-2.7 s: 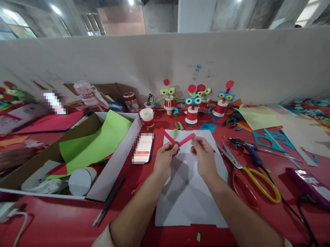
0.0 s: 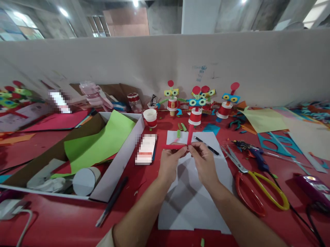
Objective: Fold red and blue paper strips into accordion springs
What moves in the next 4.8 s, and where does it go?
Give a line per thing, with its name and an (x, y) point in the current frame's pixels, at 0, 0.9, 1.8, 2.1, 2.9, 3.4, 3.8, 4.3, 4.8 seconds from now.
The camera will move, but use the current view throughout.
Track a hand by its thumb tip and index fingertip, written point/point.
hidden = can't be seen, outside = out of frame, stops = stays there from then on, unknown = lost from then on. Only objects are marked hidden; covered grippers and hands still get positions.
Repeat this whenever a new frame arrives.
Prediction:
left hand: (189, 147)/(187, 147) (192, 149)/(189, 145) (183, 145)/(180, 145) (184, 146)/(181, 146) (187, 146)/(184, 147) (187, 146)/(184, 151) (188, 146)/(187, 151) (187, 146)/(187, 151) (190, 149)/(189, 146)
right hand: (190, 146)/(189, 147) (191, 147)/(190, 152) (184, 150)/(187, 150) (184, 150)/(187, 153) (187, 149)/(188, 150) (187, 148)/(186, 147) (189, 147)/(188, 147) stops

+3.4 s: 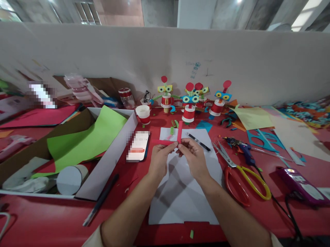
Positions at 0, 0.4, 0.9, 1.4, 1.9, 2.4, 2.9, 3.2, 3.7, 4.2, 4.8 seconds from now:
left hand: (179, 142)/(176, 147) (179, 142)/(179, 147) (179, 142)/(179, 147) (181, 145)/(181, 142) (179, 145)/(176, 144) (180, 146)/(175, 142) (178, 144)/(174, 139) (180, 143)/(180, 141) (179, 142)/(179, 143) (179, 144)/(177, 144) (178, 141)/(176, 143)

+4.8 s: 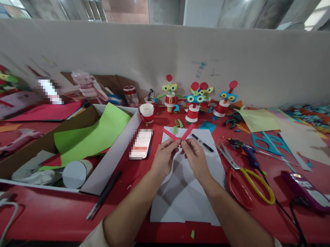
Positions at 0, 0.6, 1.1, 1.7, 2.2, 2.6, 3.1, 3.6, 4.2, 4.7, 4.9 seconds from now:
right hand: (181, 142)/(180, 147) (183, 144)/(185, 154) (179, 146)/(182, 141) (182, 145)/(181, 144) (182, 144)/(183, 145) (185, 142)/(187, 143) (183, 144)/(184, 144) (180, 146)/(179, 141) (181, 144)/(181, 145) stops

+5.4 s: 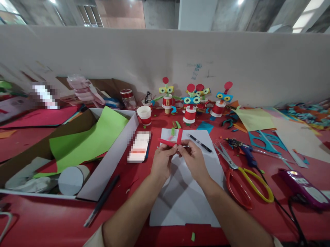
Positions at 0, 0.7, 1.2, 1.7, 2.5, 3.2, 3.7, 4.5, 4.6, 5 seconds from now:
left hand: (180, 146)/(176, 145) (184, 147)/(181, 143) (182, 145)/(181, 144) (182, 145)/(181, 144) (184, 146)/(182, 144) (180, 144)/(177, 142) (181, 145)/(179, 147) (175, 143)/(175, 142) (177, 144)/(175, 144) (182, 145)/(182, 146)
right hand: (179, 146)/(178, 145) (183, 144)/(181, 144) (182, 144)/(181, 146) (181, 143)/(181, 146) (185, 142)/(186, 148) (180, 143)/(179, 145) (181, 145)/(183, 150) (176, 149)/(178, 141) (177, 147)/(178, 142) (182, 143)/(183, 146)

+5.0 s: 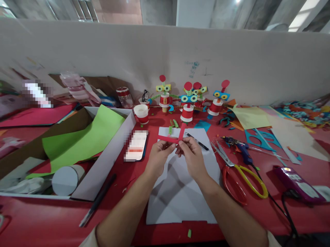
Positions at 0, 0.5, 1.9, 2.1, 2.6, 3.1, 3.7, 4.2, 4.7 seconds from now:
left hand: (178, 144)/(179, 144) (176, 144)/(174, 142) (179, 142)/(179, 140) (179, 143)/(179, 141) (176, 143)/(176, 145) (177, 145)/(175, 143) (175, 143)/(174, 142) (180, 145)/(177, 145) (175, 143)/(171, 143)
right hand: (179, 141)/(180, 144) (178, 142)/(179, 145) (178, 142)/(178, 145) (177, 143)/(178, 144) (176, 145)/(177, 145) (178, 143)/(180, 145) (174, 144)/(175, 143) (179, 144)/(183, 151) (174, 145)/(175, 143)

